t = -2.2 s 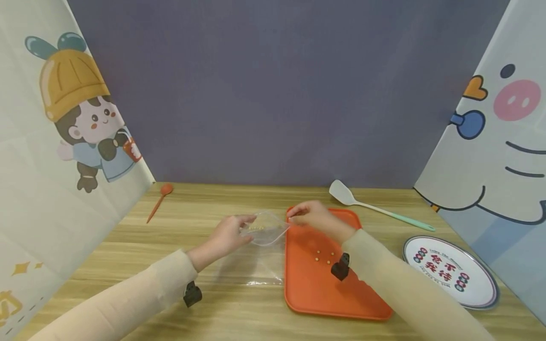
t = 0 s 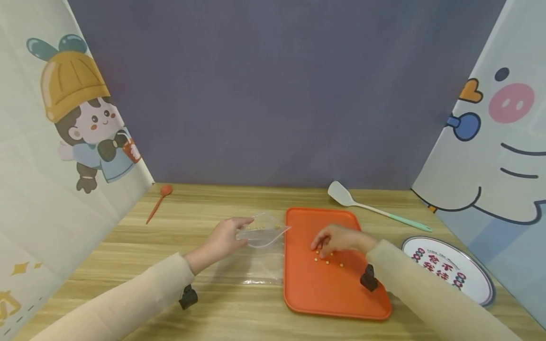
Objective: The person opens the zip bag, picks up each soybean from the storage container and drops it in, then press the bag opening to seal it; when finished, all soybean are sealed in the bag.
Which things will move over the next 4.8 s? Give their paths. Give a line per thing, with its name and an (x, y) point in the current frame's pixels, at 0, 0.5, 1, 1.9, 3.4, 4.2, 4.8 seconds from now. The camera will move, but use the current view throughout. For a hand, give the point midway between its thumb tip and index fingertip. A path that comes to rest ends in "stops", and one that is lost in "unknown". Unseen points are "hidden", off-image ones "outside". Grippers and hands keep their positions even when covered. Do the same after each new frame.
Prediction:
soybean: (317, 252) (317, 252) (316, 252) (313, 241) hidden hidden hidden
right hand: (319, 256) (318, 257) (319, 257) (316, 244) (285, 221) (315, 256) (317, 263)

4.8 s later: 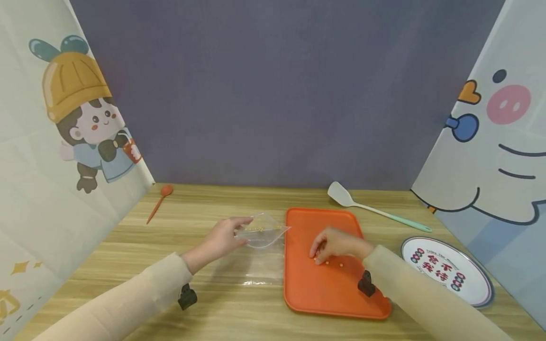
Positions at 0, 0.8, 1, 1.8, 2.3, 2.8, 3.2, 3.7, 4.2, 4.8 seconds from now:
soybean: (315, 260) (302, 237) (293, 231) (268, 221) hidden hidden hidden hidden hidden hidden
right hand: (317, 262) (304, 240) (296, 235) (268, 222) (276, 219) (310, 225) (329, 241) (334, 256) (333, 257) (333, 246)

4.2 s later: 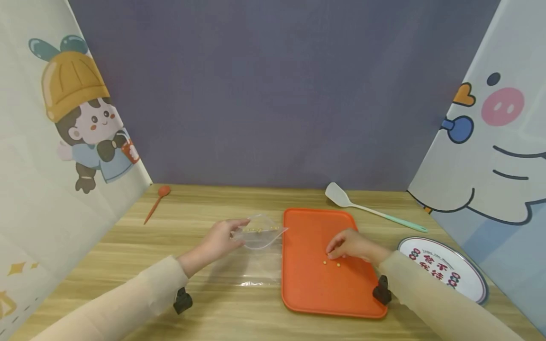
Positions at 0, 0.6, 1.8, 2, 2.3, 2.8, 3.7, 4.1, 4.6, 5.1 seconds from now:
soybean: (328, 255) (328, 245) (271, 221) (269, 219) hidden hidden hidden hidden hidden hidden
soybean: (338, 265) (338, 265) (338, 265) (338, 265) (338, 265) (338, 265) (337, 263) (336, 260) (331, 240) (306, 224)
right hand: (330, 257) (330, 246) (272, 222) (272, 221) (284, 220) (321, 233) (340, 267) (340, 262) (333, 242) (309, 226)

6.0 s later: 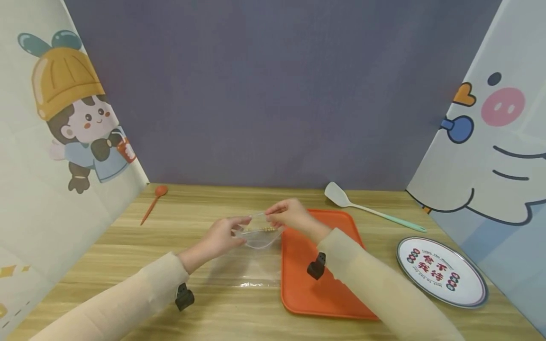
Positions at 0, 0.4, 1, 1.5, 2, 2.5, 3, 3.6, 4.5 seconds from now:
soybean: (325, 263) (325, 263) (325, 263) (325, 263) (325, 263) (324, 262) (313, 239) (282, 220) hidden
right hand: (268, 218) (288, 221) (320, 235) (328, 263) (326, 267) (326, 264) (315, 240) (283, 221) (273, 216)

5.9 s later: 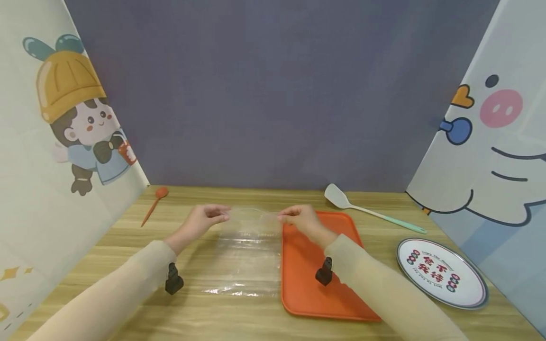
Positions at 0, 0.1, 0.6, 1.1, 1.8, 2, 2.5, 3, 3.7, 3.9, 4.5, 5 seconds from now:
left hand: (230, 215) (230, 214) (225, 209) (223, 211) (252, 207) (267, 211) (276, 218) (273, 217) (247, 213) (240, 212) (226, 212) (220, 211)

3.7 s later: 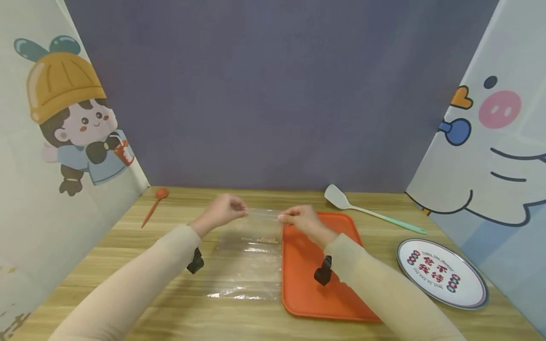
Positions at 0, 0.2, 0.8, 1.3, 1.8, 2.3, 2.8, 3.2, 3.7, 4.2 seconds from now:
clear zip bag: (253, 228) (252, 228) (253, 228) (250, 228) (242, 227) (235, 229) (230, 231) stops
left hand: (249, 215) (241, 214) (227, 214) (221, 213) (215, 212) (208, 211) (205, 211) (207, 213) (207, 217) (200, 210)
right hand: (280, 219) (280, 218) (282, 219) (281, 217) (273, 217) (265, 212) (259, 211) (261, 216) (261, 220) (269, 209)

